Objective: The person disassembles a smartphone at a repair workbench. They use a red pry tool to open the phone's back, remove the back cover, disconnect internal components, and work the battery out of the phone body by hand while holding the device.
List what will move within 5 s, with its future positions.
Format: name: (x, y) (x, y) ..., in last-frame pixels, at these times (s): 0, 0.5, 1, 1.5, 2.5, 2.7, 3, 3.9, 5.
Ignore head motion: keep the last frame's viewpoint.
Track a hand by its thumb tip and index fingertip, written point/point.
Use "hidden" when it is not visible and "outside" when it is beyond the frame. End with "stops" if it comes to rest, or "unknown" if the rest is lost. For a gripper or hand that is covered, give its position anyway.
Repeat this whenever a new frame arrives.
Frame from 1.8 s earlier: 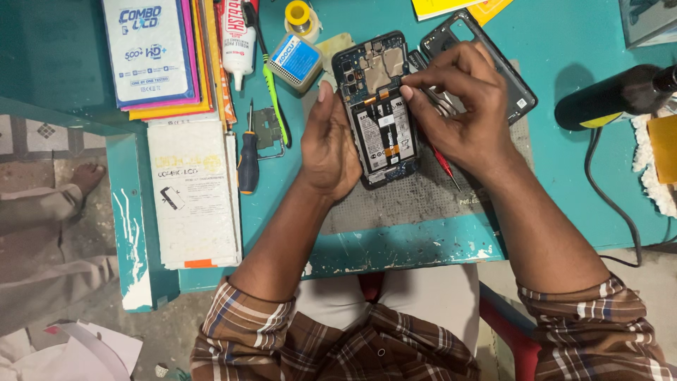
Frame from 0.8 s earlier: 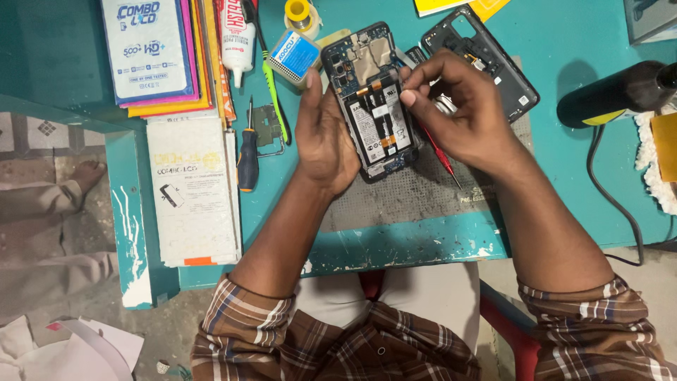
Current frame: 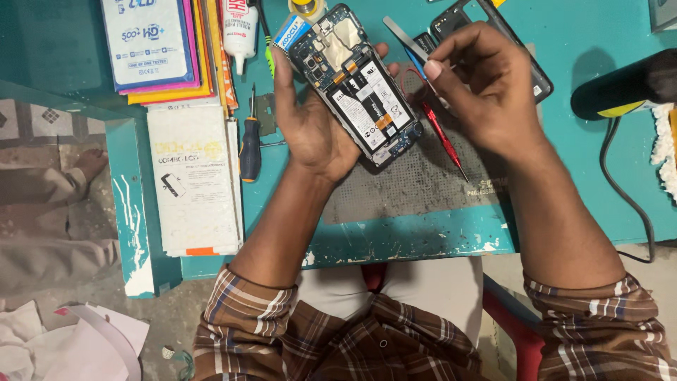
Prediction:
opened smartphone body: (357, 87) (353, 82) (347, 97) (343, 103) (352, 111) stops
Samsung phone battery: (370, 108) (367, 101) (357, 113) (354, 122) stops
left hand: (268, 63)/(362, 38) (263, 73)/(358, 35) (271, 67)/(342, 47) (264, 60)/(355, 55) (291, 52)/(357, 46) (291, 55)/(358, 55) (287, 55)/(349, 41) (289, 49)/(360, 57) (296, 50)/(363, 64)
right hand: (429, 70)/(438, 64) (373, 132)/(393, 91) (389, 125)/(402, 106) (393, 120)/(385, 114) (374, 163)/(382, 159) (384, 169)/(376, 163) (380, 173)/(374, 169) (379, 178)/(371, 170) (378, 183)/(378, 179)

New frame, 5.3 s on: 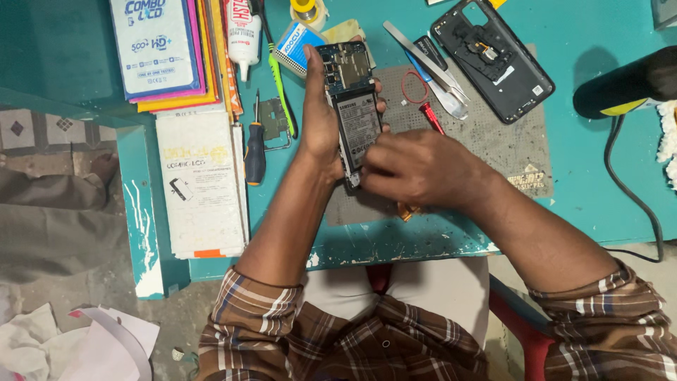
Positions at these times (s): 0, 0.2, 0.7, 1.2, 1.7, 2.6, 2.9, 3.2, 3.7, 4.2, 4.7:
opened smartphone body: (354, 113) (357, 114) (361, 113) (363, 112) (367, 109) (361, 108) (346, 95) (343, 94) (349, 102) (342, 101) (343, 103)
Samsung phone battery: (360, 128) (361, 128) (364, 124) (367, 121) (370, 122) (366, 122) (355, 116) stops
left hand: (300, 55)/(361, 44) (307, 51)/(363, 42) (318, 51)/(368, 43) (318, 52)/(366, 46) (323, 52)/(375, 51) (311, 43)/(368, 38) (269, 44)/(356, 39) (268, 41)/(352, 34) (295, 49)/(353, 25) (288, 49)/(355, 49) (288, 52)/(351, 48)
right hand: (371, 176)/(373, 174) (377, 182)/(371, 172) (373, 187)/(369, 179) (378, 183)/(372, 179) (380, 179)/(380, 174) (380, 181)/(384, 173) (405, 129)/(413, 119) (387, 140)/(410, 133) (393, 148)/(390, 143) (387, 154)/(386, 154) (388, 153)/(389, 152)

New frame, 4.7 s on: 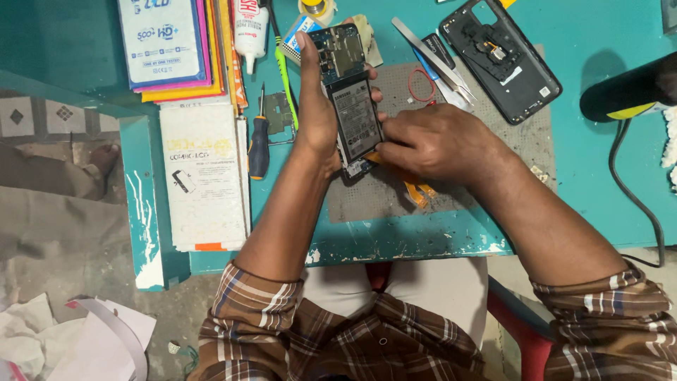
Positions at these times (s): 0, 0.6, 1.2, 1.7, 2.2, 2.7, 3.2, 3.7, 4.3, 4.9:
opened smartphone body: (348, 99) (340, 98) (330, 85) (360, 94) (383, 103) (380, 104) (323, 84) (333, 86) (341, 88) (343, 91)
Samsung phone battery: (355, 116) (349, 113) (342, 106) (370, 120) (380, 137) (385, 131) (339, 106) (347, 107) (355, 107) (358, 112)
flat metal pry tool with blue-black handle: (444, 72) (444, 72) (444, 72) (444, 72) (444, 72) (444, 72) (444, 72) (444, 72) (451, 49) (497, 45)
left hand: (295, 46)/(357, 44) (268, 43)/(346, 42) (239, 55)/(336, 23) (286, 57)/(381, 54) (341, 69)/(408, 73) (333, 69)/(403, 65) (231, 58)/(317, 16) (243, 59)/(333, 21) (251, 61)/(343, 31) (252, 64)/(350, 35)
right hand: (391, 151)/(393, 150) (405, 147)/(409, 142) (397, 108)/(397, 100) (409, 105)/(411, 92) (385, 135)/(383, 119) (419, 93)/(422, 99) (470, 70)/(474, 63) (460, 86)/(468, 56) (469, 92)/(484, 37) (529, 66)/(535, 33)

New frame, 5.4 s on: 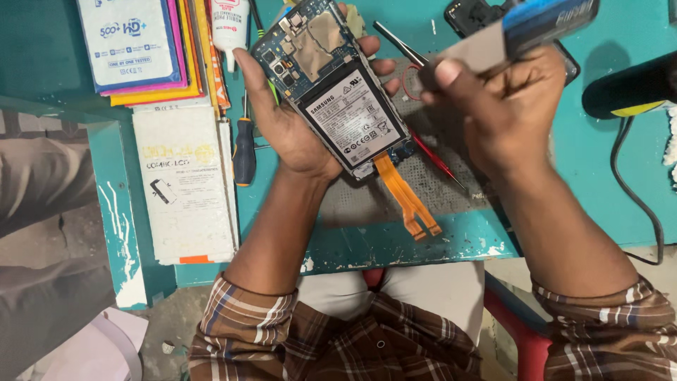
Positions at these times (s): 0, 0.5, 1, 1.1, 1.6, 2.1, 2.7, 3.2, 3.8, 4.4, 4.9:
opened smartphone body: (335, 90) (333, 90) (332, 86) (333, 88) (336, 90) (330, 91) (324, 89) (356, 99) (353, 103) (349, 107) (356, 107)
Samsung phone battery: (351, 114) (351, 115) (353, 111) (353, 112) (353, 112) (349, 112) (343, 108) (369, 126) (363, 123) (357, 125) (362, 126)
flat metal pry tool with blue-black handle: (508, 38) (476, 85) (416, 144) (418, 158) (477, 72) (500, 45) (461, 56) stops
left hand: (231, 64)/(338, 22) (231, 70)/(337, 41) (242, 76)/(335, 37) (245, 76)/(336, 39) (239, 68)/(341, 42) (229, 63)/(334, 30) (223, 59)/(325, 33) (269, 54)/(368, 41) (292, 41)/(370, 45) (295, 48)/(352, 32) (312, 39)/(370, 61)
right hand: (446, 65)/(451, 60) (409, 100)/(430, 74) (384, 108)/(396, 100) (390, 118)/(399, 112) (404, 89)/(419, 78) (444, 64)/(448, 60) (458, 103)/(474, 71) (428, 92)/(440, 83) (375, 170)/(384, 162) (383, 177)/(374, 169) (377, 178)/(386, 171)

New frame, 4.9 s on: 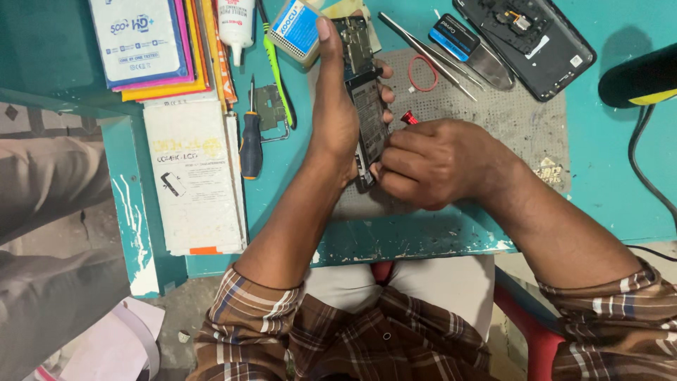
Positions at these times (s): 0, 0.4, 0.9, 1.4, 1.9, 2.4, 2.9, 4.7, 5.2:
opened smartphone body: (363, 101) (364, 99) (363, 99) (370, 99) (352, 93) (340, 98) (343, 94) (303, 72) (359, 102)
Samsung phone battery: (369, 120) (368, 120) (369, 120) (372, 116) (360, 111) (366, 101) (391, 116) (438, 72) (443, 77)
red precision screwdriver: (410, 119) (410, 119) (410, 119) (410, 119) (410, 119) hidden hidden (490, 76) (512, 111)
left hand: (317, 31)/(378, 53) (317, 31)/(375, 49) (316, 35)/(375, 57) (333, 29)/(388, 55) (302, 29)/(363, 42) (271, 29)/(342, 39) (275, 33)/(351, 36) (206, 35)/outside (278, 44)/(395, 41)
right hand: (384, 172)/(394, 164) (394, 175)/(400, 171) (376, 167)/(400, 166) (391, 172)/(390, 170) (389, 156)/(401, 164) (395, 132)/(425, 127) (380, 128)/(390, 99) (465, 72)/(493, 37) unknown

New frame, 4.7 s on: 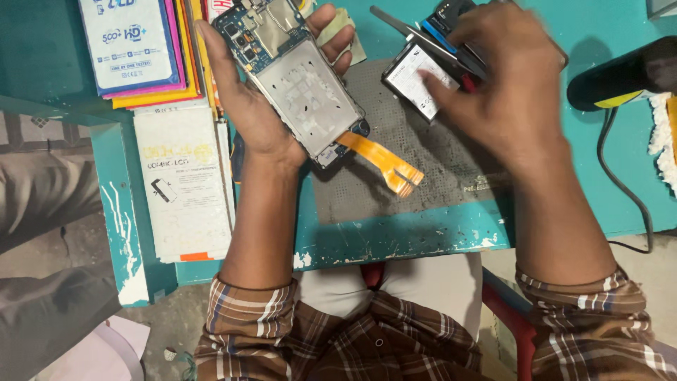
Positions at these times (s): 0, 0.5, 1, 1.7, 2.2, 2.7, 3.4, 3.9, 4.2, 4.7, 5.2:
opened smartphone body: (292, 80) (346, 109) (351, 110) (337, 102) (344, 105) (345, 103) (350, 105) (350, 100) stops
metal tweezers: (421, 39) (421, 39) (421, 39) (410, 34) outside outside (470, 10) (483, 14) (505, 30) (482, 17) (468, 23)
red precision screwdriver: (469, 84) (489, 114) (489, 114) (489, 114) (489, 114) (489, 114) hidden hidden hidden hidden hidden
left hand: (197, 45)/(295, 0) (268, 54)/(379, 51) (274, 60)/(389, 53) (256, 47)/(365, 32) (267, 48)/(372, 39) (269, 47)/(373, 31) (275, 52)/(373, 36) (273, 57)/(374, 34) (273, 60)/(368, 33) (273, 59)/(367, 29) (274, 61)/(363, 29)

